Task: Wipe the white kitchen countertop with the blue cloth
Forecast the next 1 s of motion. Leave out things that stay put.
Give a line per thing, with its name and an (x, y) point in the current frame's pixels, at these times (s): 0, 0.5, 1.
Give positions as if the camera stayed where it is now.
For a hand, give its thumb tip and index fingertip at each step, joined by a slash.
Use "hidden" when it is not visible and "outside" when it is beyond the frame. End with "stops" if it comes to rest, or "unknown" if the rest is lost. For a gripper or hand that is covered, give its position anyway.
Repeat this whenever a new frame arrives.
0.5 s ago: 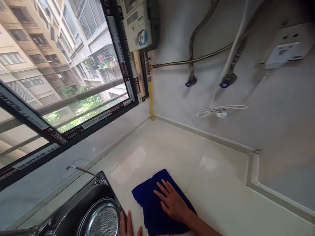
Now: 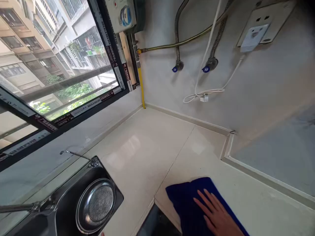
blue cloth: (203, 208) (209, 197) (155, 193)
right hand: (204, 217)/(195, 200) (210, 207)/(204, 188) (153, 189)/(148, 178)

